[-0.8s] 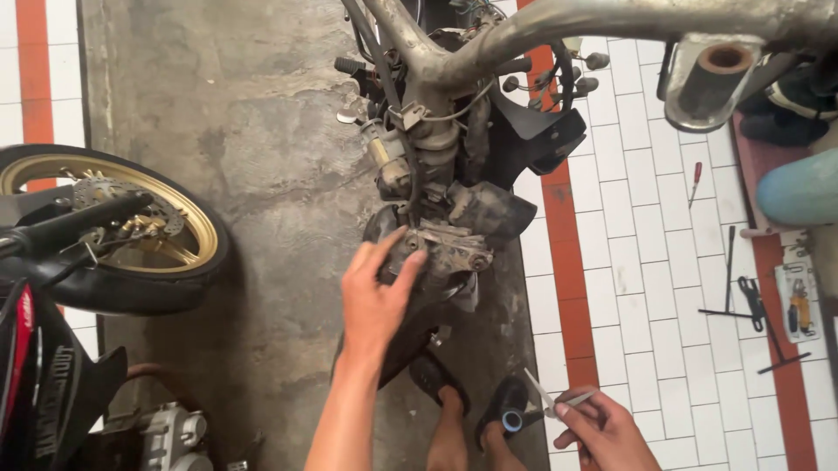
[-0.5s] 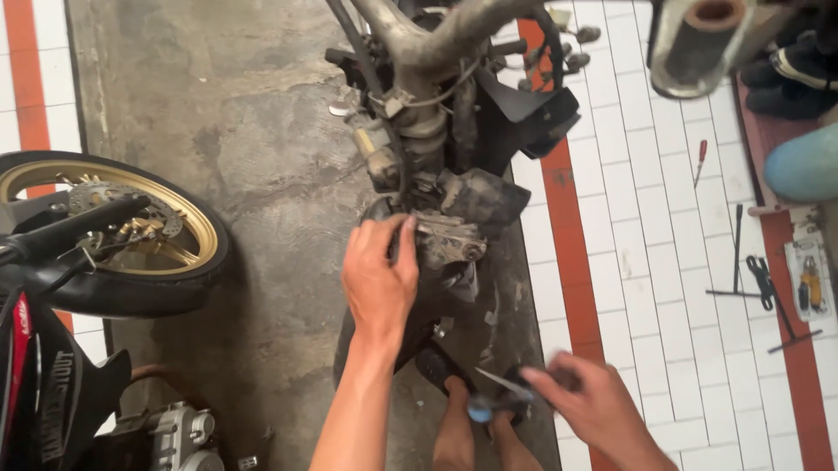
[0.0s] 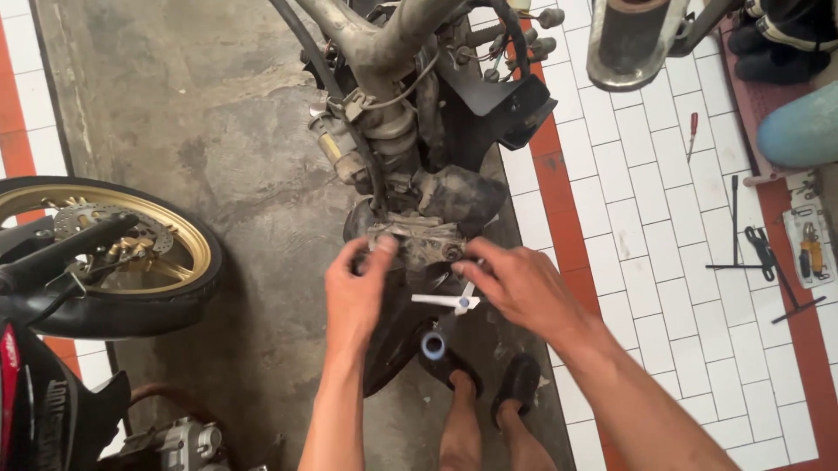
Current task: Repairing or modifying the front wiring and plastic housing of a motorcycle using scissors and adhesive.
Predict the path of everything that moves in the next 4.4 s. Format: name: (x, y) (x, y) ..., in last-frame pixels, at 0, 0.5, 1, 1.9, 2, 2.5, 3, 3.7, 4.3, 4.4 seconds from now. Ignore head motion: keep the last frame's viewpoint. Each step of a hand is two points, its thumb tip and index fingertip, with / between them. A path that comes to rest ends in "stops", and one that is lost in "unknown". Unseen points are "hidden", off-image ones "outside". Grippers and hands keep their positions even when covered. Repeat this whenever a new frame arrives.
blue-handled scissors: (462, 304) (508, 276) (476, 286) (480, 293) (487, 303) (494, 295) (429, 339) (404, 290) (431, 299) (431, 301)
motorcycle handlebar and front fork assembly: (389, 118) (389, 118) (389, 110) (377, 123) (379, 130) (376, 135) (380, 168) (387, 180) (395, 145) (400, 151)
left hand: (393, 243)/(377, 244) (398, 251)/(403, 269) (413, 251)/(417, 265) (418, 222)/(399, 253) (416, 225)/(409, 249) (411, 200)/(396, 237) (414, 214)/(389, 258) (410, 217)/(398, 256) (399, 220)/(403, 263) (402, 225)/(407, 267)
right hand: (469, 269)/(471, 263) (502, 232)/(495, 231) (470, 238)/(466, 237) (457, 265)/(446, 217) (459, 269)/(444, 222) (460, 247)/(439, 214) (447, 249)/(433, 238) (435, 249)/(427, 239) (416, 240)/(421, 253) (422, 239)/(434, 266)

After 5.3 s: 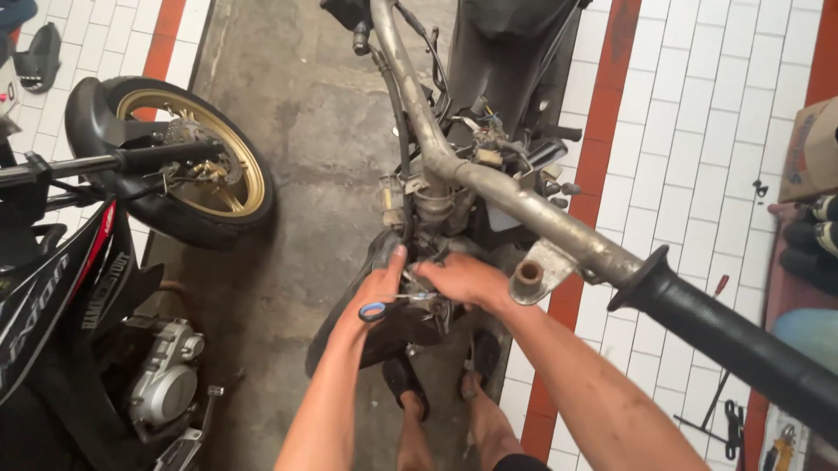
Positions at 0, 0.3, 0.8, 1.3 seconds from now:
blue-handled scissors: (406, 300) (421, 305) (452, 322) (622, 446)
left hand: (399, 251)/(403, 295) (398, 260)/(394, 288) (398, 261)/(403, 283) (393, 278)/(394, 287)
right hand: (421, 272)/(444, 293) (435, 278)/(441, 296) (475, 294)/(470, 313) (641, 441)/(629, 453)

